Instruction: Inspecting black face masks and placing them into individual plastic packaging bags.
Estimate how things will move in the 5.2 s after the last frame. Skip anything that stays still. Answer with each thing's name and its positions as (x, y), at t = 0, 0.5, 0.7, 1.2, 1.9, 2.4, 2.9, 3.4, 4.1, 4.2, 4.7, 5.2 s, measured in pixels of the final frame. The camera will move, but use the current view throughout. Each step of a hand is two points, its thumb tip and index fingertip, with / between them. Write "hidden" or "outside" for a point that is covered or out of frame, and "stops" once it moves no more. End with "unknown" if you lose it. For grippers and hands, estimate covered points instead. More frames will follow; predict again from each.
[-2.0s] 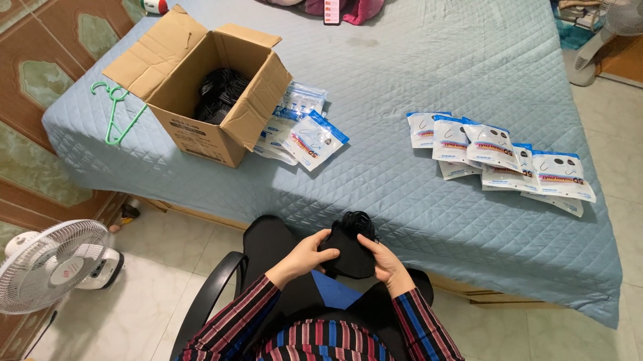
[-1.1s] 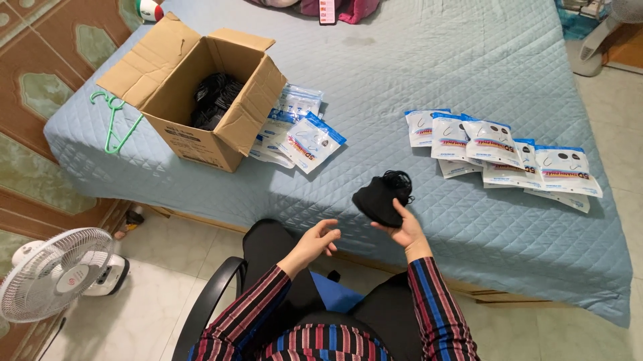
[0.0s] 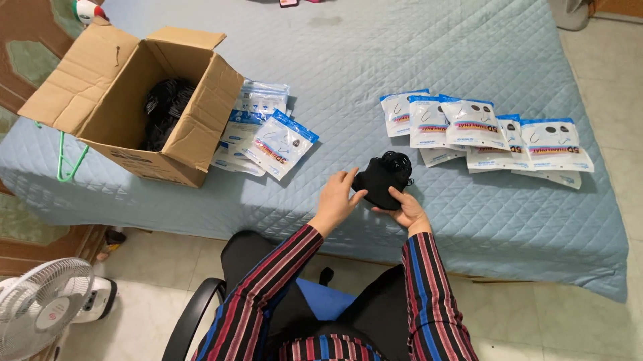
black face mask: hidden hidden hidden hidden hidden (369, 178) (337, 182) (336, 181) (343, 173) (346, 175) (310, 162) (336, 186)
left hand: (364, 190)/(357, 171) (370, 191)/(367, 175) (369, 192)/(365, 176) (365, 194)/(358, 179) (372, 193)/(365, 186) (356, 181)/(352, 182) (324, 186)/(319, 179) (320, 186)/(320, 189) (333, 171)/(332, 169) (332, 170)/(332, 166) (335, 162)/(333, 157) (357, 190)/(354, 171)
right hand: (389, 186)/(381, 179) (392, 188)/(385, 178) (392, 188)/(386, 179) (392, 188)/(385, 179) (391, 188)/(384, 180) (395, 183)/(388, 178) (401, 181)/(395, 177) stops

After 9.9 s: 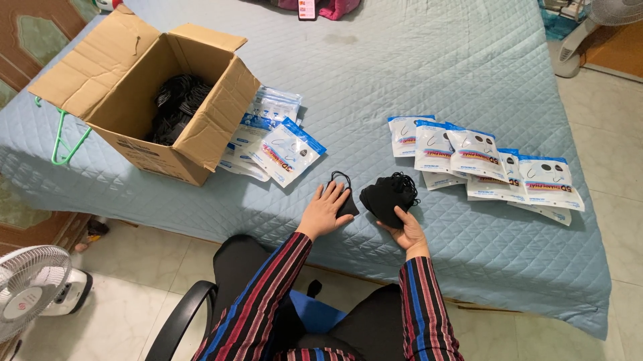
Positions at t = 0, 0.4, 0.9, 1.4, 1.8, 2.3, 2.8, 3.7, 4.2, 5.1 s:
black face mask: hidden hidden hidden hidden (382, 197) (342, 191) stops
left hand: (354, 217)/(349, 190) (355, 216)/(350, 190) (354, 191)/(354, 180) (371, 208)/(369, 188) (366, 196)/(362, 192) (323, 193)/(323, 184) (325, 202)/(322, 188) (341, 198)/(339, 197) (349, 185)/(345, 182) (354, 205)/(351, 184)

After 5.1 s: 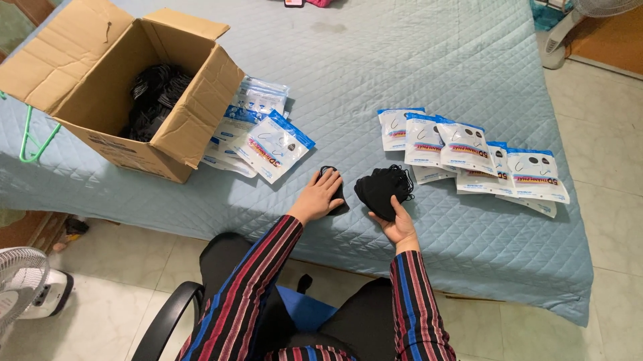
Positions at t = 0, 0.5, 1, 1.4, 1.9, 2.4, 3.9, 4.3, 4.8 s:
black face mask: hidden hidden hidden hidden hidden hidden (364, 191) (328, 188) (325, 194)

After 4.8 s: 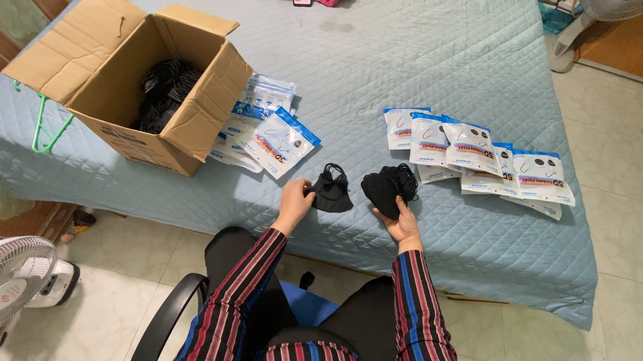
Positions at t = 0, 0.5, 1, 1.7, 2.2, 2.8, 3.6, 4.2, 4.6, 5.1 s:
black face mask: (331, 192) (329, 192) (327, 192) (328, 155) (343, 179) (336, 187) stops
black face mask: hidden hidden hidden hidden hidden hidden hidden hidden (375, 185) (345, 169)
left hand: (314, 194)/(311, 186) (319, 198)/(308, 191) (320, 199)/(311, 193) (335, 164)/(339, 163) (356, 203)/(349, 194) (353, 205)/(352, 182) (345, 191)/(345, 175) (368, 191)/(360, 175) (367, 193)/(364, 188) (330, 173)/(328, 168)

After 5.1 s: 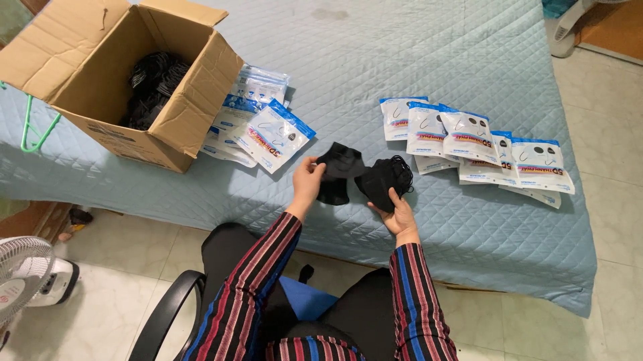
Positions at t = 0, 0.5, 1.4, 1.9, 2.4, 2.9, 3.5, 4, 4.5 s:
black face mask: (341, 162) (329, 180) (326, 172) (316, 132) (323, 181) (324, 182) (328, 185) (333, 183) (334, 183)
left hand: (325, 167)/(323, 162) (314, 177)/(315, 167) (312, 162)/(311, 160) (325, 142)/(323, 147) (338, 200)/(332, 200) (341, 205)/(337, 203) (327, 206)/(324, 174) (326, 202)/(321, 179) (331, 191)/(328, 176)

